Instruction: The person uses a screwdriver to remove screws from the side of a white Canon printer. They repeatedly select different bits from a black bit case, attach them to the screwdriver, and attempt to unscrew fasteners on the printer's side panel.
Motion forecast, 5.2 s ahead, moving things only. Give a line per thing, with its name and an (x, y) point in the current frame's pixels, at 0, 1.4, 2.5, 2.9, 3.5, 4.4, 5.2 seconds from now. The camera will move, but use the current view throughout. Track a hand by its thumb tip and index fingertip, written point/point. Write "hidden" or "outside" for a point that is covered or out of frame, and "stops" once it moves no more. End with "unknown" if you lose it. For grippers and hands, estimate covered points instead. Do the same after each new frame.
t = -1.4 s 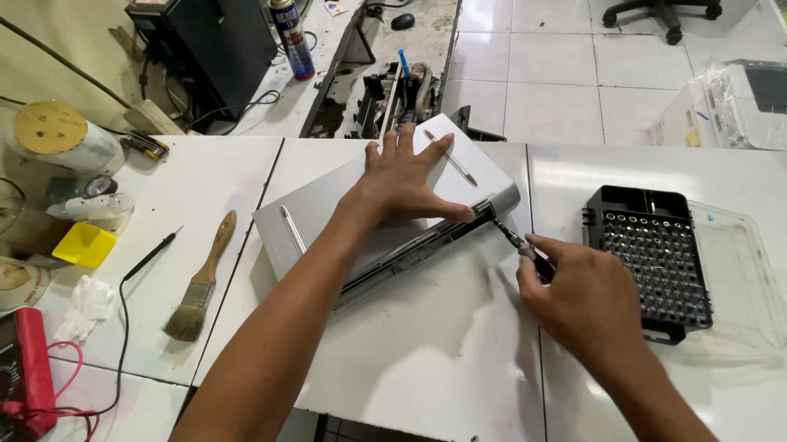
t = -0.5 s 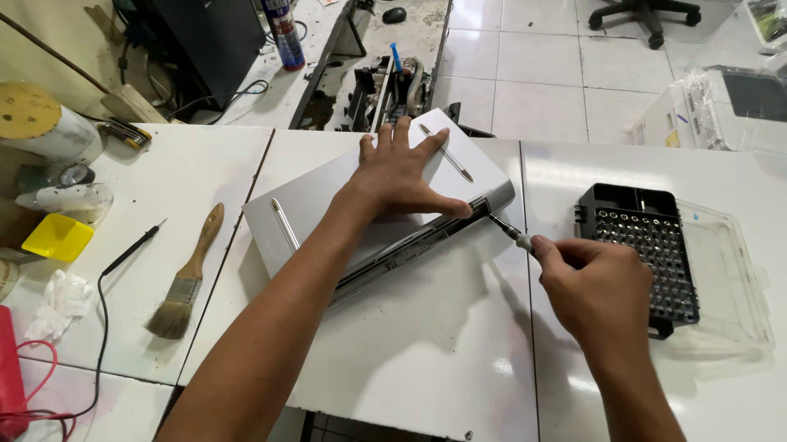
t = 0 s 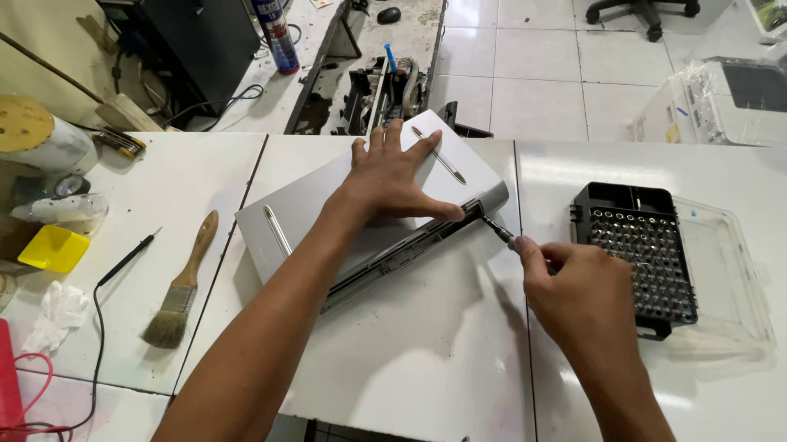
black and grey screwdriver: (515, 243) (509, 239) (511, 231) (509, 233) (506, 238) (682, 168) (625, 188)
small metal screwdriver bit: (486, 220) (482, 213) (481, 210) (481, 212) (477, 209) (668, 102) (604, 144)
left hand: (467, 218)/(437, 135) (465, 213)/(432, 135) (460, 210)/(430, 133) (460, 210)/(430, 131) (463, 208)/(431, 126) (460, 233)/(433, 130) (610, 129)/(606, 119)
right hand: (520, 244)/(529, 260) (512, 239)/(516, 240) (510, 235)/(523, 219) (511, 235)/(518, 235) (507, 254)/(515, 237) (699, 175)/(671, 177) (640, 195)/(621, 193)

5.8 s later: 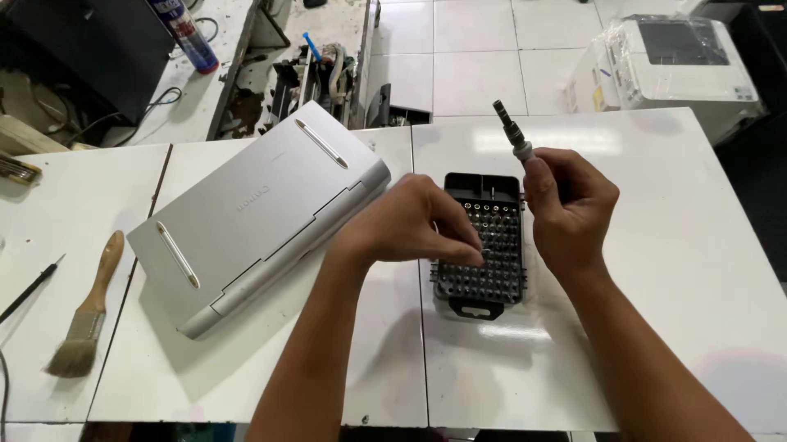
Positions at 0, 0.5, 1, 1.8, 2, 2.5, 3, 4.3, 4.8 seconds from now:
black and grey screwdriver: (524, 151) (516, 158) (524, 154) (525, 153) (524, 153) (501, 166) (499, 168) (496, 171) (517, 160)
left hand: (481, 261)/(485, 244) (477, 279)/(484, 273) (475, 284)/(482, 276) (474, 280)/(480, 273) (475, 281)/(479, 265) (474, 233)/(468, 222) (474, 222)/(467, 216) (470, 229)/(467, 215) (468, 219)/(463, 208)
right hand: (534, 158)/(522, 159) (524, 164)/(519, 162) (532, 159)/(527, 156) (530, 157)/(527, 154) (530, 157)/(526, 155) (495, 172)/(508, 177) (493, 175)/(506, 180) (491, 176)/(505, 183) (513, 165)/(519, 200)

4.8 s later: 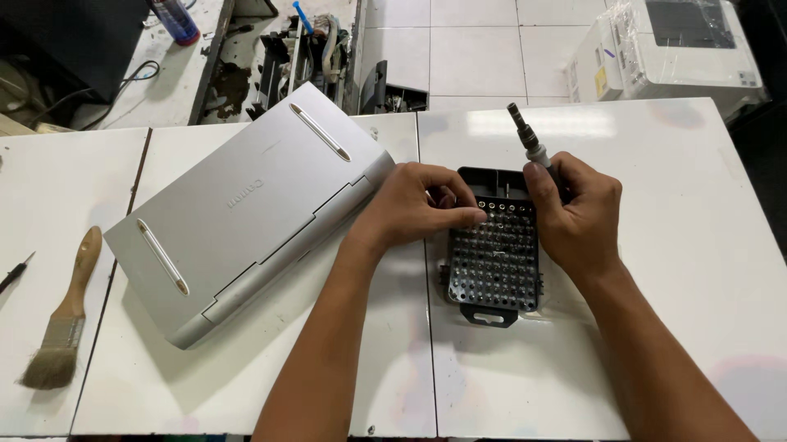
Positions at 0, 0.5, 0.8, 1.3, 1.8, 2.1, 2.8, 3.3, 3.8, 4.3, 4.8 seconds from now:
black and grey screwdriver: (537, 155) (563, 140) (563, 139) (561, 141) (559, 143) (564, 144) (551, 140) (544, 145) (543, 147) (535, 152) (530, 156)
left hand: (482, 219)/(476, 206) (480, 192)/(476, 171) (461, 185)/(476, 165) (458, 178)/(473, 165) (456, 177)/(471, 167) (456, 177)/(471, 166) (455, 187)/(477, 170) (456, 190)/(480, 176) (458, 189)/(479, 176) (459, 182)/(478, 170) (464, 182)/(479, 169)
right hand: (534, 160)/(537, 197) (540, 147)/(552, 195) (530, 153)/(539, 189) (528, 165)/(546, 186) (523, 174)/(549, 194) (522, 175)/(554, 194) (526, 161)/(520, 181) (522, 163)/(520, 184) (522, 166)/(521, 185) (513, 176)/(527, 194) (515, 178)/(522, 188)

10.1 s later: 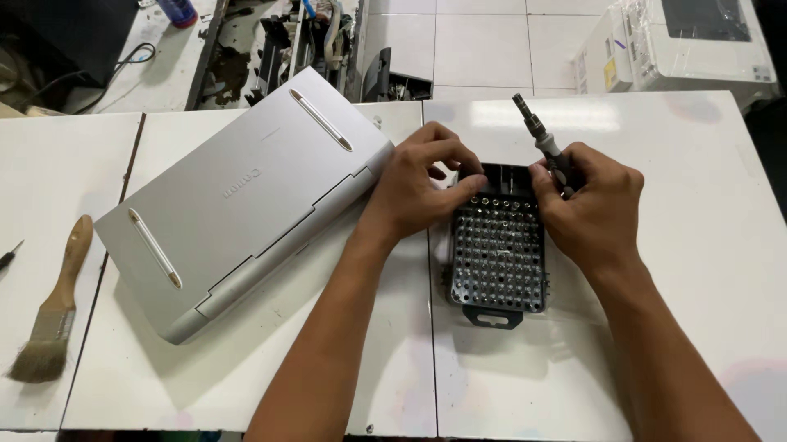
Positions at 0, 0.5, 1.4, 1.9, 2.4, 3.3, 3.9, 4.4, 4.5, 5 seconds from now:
black and grey screwdriver: (547, 145) (560, 137) (560, 136) (534, 167) (522, 173) (529, 182) (530, 184) (551, 173) (541, 179) (427, 274)
small metal screwdriver bit: hidden hidden hidden (470, 161) (459, 145) (485, 147) (486, 148) (519, 118) (506, 127) (394, 214)
left hand: (480, 177)/(481, 168) (463, 239)/(469, 239) (471, 243)/(477, 246) (458, 157)/(460, 161) (444, 139)/(443, 145) (483, 155)/(484, 136) (480, 160)/(490, 140) (379, 195)/(360, 118) (330, 242)/(317, 165) (312, 201)/(302, 175)
right hand: (538, 165)/(546, 174) (552, 160)/(580, 186) (550, 159)/(578, 186) (527, 171)/(559, 203) (515, 181)/(549, 202) (536, 180)/(526, 214) (511, 193)/(534, 196) (537, 180)/(550, 191) (525, 187)/(542, 201) (423, 292)/(418, 295)

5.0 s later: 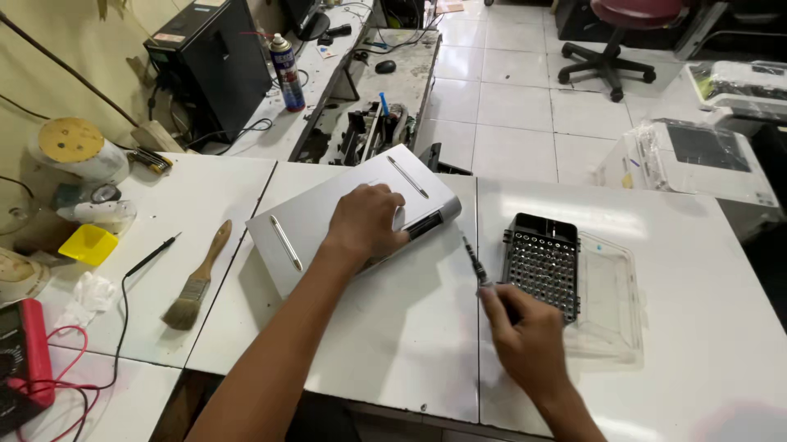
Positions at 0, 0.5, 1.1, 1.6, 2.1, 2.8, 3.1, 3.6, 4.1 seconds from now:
black and grey screwdriver: (486, 286) (454, 271) (459, 280) stops
silver-white Canon printer: (353, 223) (347, 226) (344, 246) stops
small metal screwdriver bit: (466, 242) (439, 239) (440, 256) stops
left hand: (402, 234)/(396, 216) (429, 230)/(418, 183) (423, 250)/(422, 207) (421, 255)/(426, 204) (422, 259)/(425, 206) (422, 252)/(424, 193) stops
right hand: (482, 297)/(476, 303) (452, 281)/(450, 259) (462, 292)/(452, 271) (461, 284)/(453, 268) (467, 273)/(461, 270) (460, 277)/(458, 266) (464, 275)/(459, 265) (457, 278)/(456, 271) (460, 280)/(466, 273)

